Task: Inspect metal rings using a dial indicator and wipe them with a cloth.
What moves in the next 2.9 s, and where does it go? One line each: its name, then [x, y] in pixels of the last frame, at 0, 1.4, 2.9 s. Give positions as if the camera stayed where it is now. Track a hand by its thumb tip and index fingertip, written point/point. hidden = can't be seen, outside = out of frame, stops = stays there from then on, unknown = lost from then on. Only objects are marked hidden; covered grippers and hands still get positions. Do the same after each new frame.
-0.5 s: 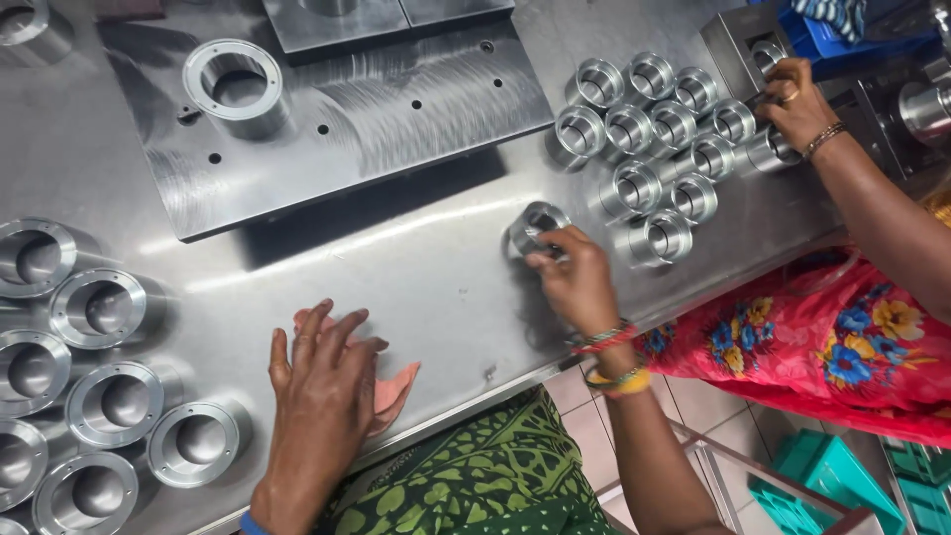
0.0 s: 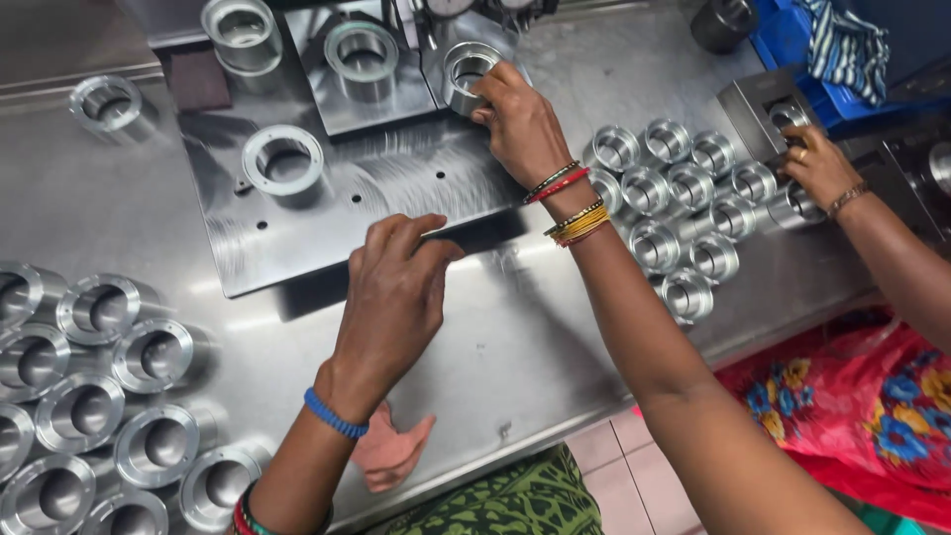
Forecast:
small steel ring: [471, 74] [490, 69] [508, 103]
small steel ring: hidden [472, 349] [417, 418]
left hand: [443, 270]/[455, 257] [491, 350]/[458, 346] [400, 417]/[427, 359]
right hand: [480, 110]/[474, 91] [501, 101]/[493, 82] [526, 140]/[512, 120]

